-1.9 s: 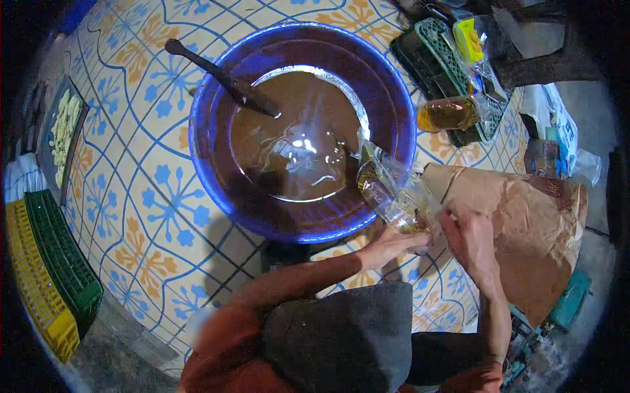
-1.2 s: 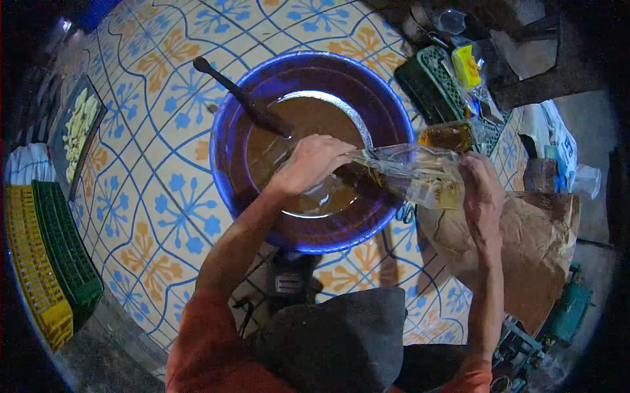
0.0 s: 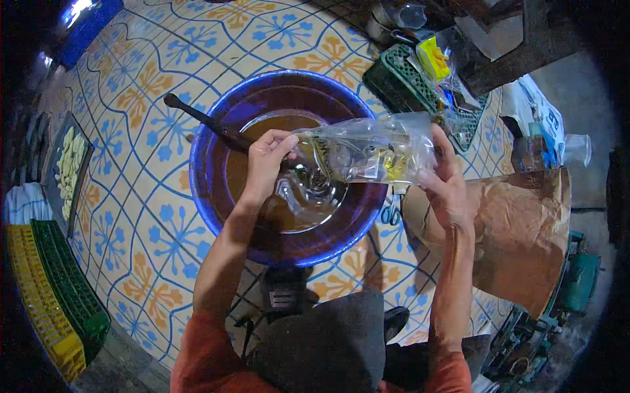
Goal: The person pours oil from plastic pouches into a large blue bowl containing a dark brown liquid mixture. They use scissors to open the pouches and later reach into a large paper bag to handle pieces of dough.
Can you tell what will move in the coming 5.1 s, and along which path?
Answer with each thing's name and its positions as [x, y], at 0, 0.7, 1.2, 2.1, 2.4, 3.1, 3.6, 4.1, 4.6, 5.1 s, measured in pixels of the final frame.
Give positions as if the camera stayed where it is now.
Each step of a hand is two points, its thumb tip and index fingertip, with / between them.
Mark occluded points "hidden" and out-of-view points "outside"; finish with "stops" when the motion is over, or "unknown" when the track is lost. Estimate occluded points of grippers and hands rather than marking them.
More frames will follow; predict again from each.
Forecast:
clear plastic cooking oil pouch: [366, 151] [360, 142] [366, 146] [368, 155] [379, 146] [381, 134] [371, 138] [376, 158] [386, 154] [379, 154]
left hand: [294, 139]/[294, 139] [285, 136]/[285, 135] [286, 136]/[287, 133] [297, 146]/[300, 148] [296, 130]/[298, 131] [294, 130]/[296, 131] [292, 133]/[293, 136] [307, 139]/[308, 140] [310, 140]/[309, 136] [309, 136]/[307, 132]
right hand: [420, 176]/[434, 127] [418, 167]/[417, 162] [437, 175]/[438, 167] [423, 163]/[424, 158] [434, 163]/[435, 158] [436, 152]/[451, 146] [428, 157]/[436, 148] [432, 178]/[433, 171] [434, 176]/[433, 170] [429, 173]/[429, 166]

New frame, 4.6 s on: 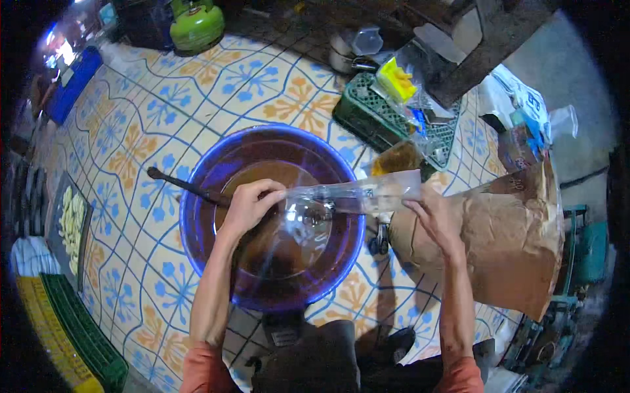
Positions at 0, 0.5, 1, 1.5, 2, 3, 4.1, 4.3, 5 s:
clear plastic cooking oil pouch: [356, 196] [348, 198] [343, 195] [352, 190] [350, 193] [401, 150] [346, 132] [333, 133] [316, 133]
left hand: [282, 195]/[282, 191] [281, 192]/[280, 188] [268, 181]/[266, 168] [268, 196]/[263, 177] [278, 192]/[278, 183] [397, 119]/[394, 110] [351, 157]/[351, 139] [349, 159]/[347, 145] [355, 177]/[349, 174]
right hand: [408, 207]/[407, 200] [403, 204]/[403, 197] [395, 210]/[390, 213] [406, 197]/[403, 197] [400, 201]/[395, 200] [404, 185]/[417, 178] [412, 162]/[410, 159] [419, 167]/[417, 169] [336, 147]/[337, 147]

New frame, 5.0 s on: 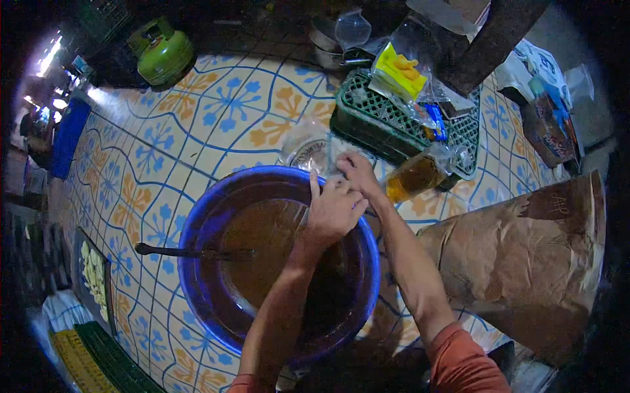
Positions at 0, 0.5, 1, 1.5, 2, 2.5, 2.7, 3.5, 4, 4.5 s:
clear plastic cooking oil pouch: [313, 152] [377, 132] [375, 133] [499, 97] [482, 103] [486, 106] stops
clear plastic cooking oil pouch: [421, 173] [421, 173] [421, 173] [421, 173] [421, 173] [421, 173] [419, 175] [441, 231] [432, 272] [419, 296]
left hand: [365, 206]/[359, 200] [363, 201]/[359, 181] [362, 201]/[359, 179] [358, 202]/[355, 184] [356, 202]/[355, 187] [360, 201]/[357, 183] [389, 192]/[386, 163] [420, 213]/[414, 205] [377, 251]/[371, 235] [413, 299]/[392, 301]
right hand: [340, 164]/[342, 162] [385, 155]/[390, 154] [389, 151]/[389, 147] [510, 114]/[512, 110] [485, 116]/[498, 129] [457, 156]/[463, 141] [453, 160]/[453, 144] [485, 207]/[476, 202] [469, 257]/[462, 251] [460, 272]/[450, 263]

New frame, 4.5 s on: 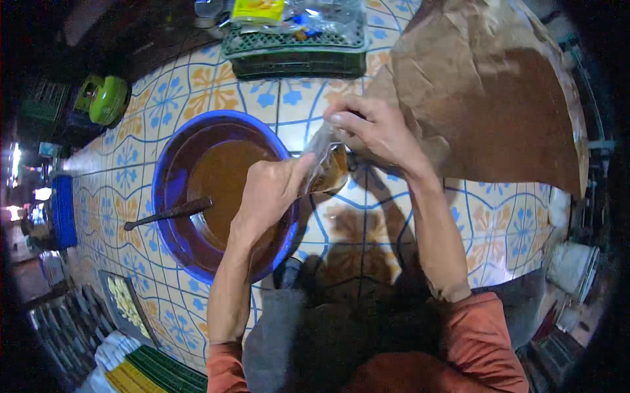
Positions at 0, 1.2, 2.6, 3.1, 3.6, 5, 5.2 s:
clear plastic cooking oil pouch: [325, 162] [317, 187] [323, 195] [323, 180] [324, 166] [318, 158] [318, 160]
scissors with teal and black handles: hidden [361, 169] [282, 140] [359, 103] [359, 94] [336, 235] [332, 248]
left hand: [305, 161]/[297, 175] [292, 206]/[294, 202] [297, 191]/[314, 181] [316, 200]/[304, 175] [318, 195]/[303, 171] [298, 175]/[288, 196] [298, 183]/[290, 196]
right hand: [339, 115]/[330, 114] [365, 179]/[372, 171] [289, 151]/[279, 151] [346, 115]/[349, 120] [350, 104]/[351, 111] [352, 237]/[349, 258] [342, 252]/[341, 268]

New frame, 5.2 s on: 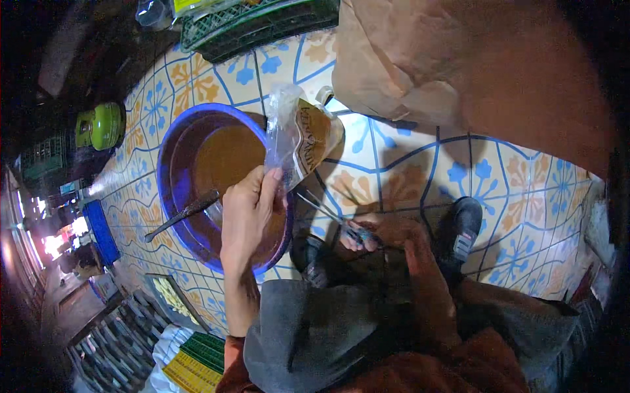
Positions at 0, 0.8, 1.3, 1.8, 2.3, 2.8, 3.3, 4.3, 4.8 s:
scissors with teal and black handles: [344, 224] [310, 210] [312, 208] [324, 194] [325, 197] [320, 202] [316, 197] [318, 189] [310, 183]
left hand: [276, 171]/[276, 184] [279, 183]/[281, 193] [274, 177]/[280, 188] [279, 178]/[289, 180] [274, 174]/[283, 179] [276, 178]/[281, 188] [278, 180]/[282, 190] [283, 176]/[289, 181] [281, 174]/[290, 167]
right hand: [352, 230]/[355, 245] [315, 223]/[303, 219] [307, 231]/[307, 219] [319, 220]/[316, 208] [326, 225]/[315, 210] [331, 226]/[316, 221] [333, 217]/[314, 219] [315, 214]/[312, 211] [310, 202]/[307, 197]

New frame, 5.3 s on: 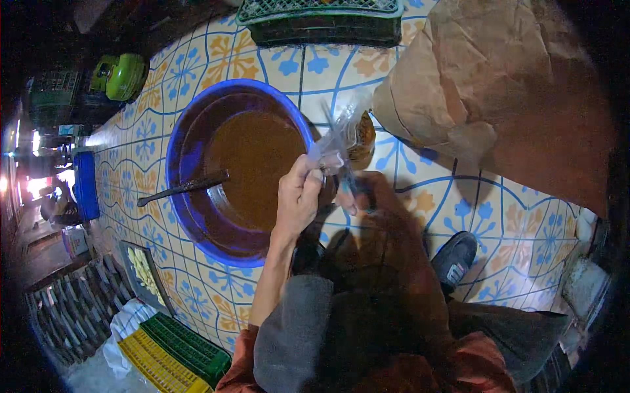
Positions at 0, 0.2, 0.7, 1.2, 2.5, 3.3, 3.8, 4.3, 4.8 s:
clear plastic cooking oil pouch: [346, 138] [354, 135] [351, 140] [342, 147] [337, 165] [332, 165] [336, 166] [331, 166] [313, 148]
scissors with teal and black handles: [345, 173] [403, 195] [415, 193] [389, 201] hidden hidden hidden hidden hidden
left hand: [312, 172]/[323, 164] [318, 170]/[330, 164] [323, 168]/[332, 160] [329, 177]/[335, 170] [397, 205]/[388, 162] [408, 209]/[407, 174] [401, 212]/[403, 177] [383, 212]/[396, 176] [346, 191]/[373, 168]
right hand: [345, 212]/[345, 207] [395, 219]/[399, 213] [415, 196]/[423, 190] [369, 131]/[357, 125] [277, 147]/[283, 134] [273, 144]/[278, 130] [276, 138]/[280, 123] [308, 154]/[306, 130] [275, 128]/[282, 122]

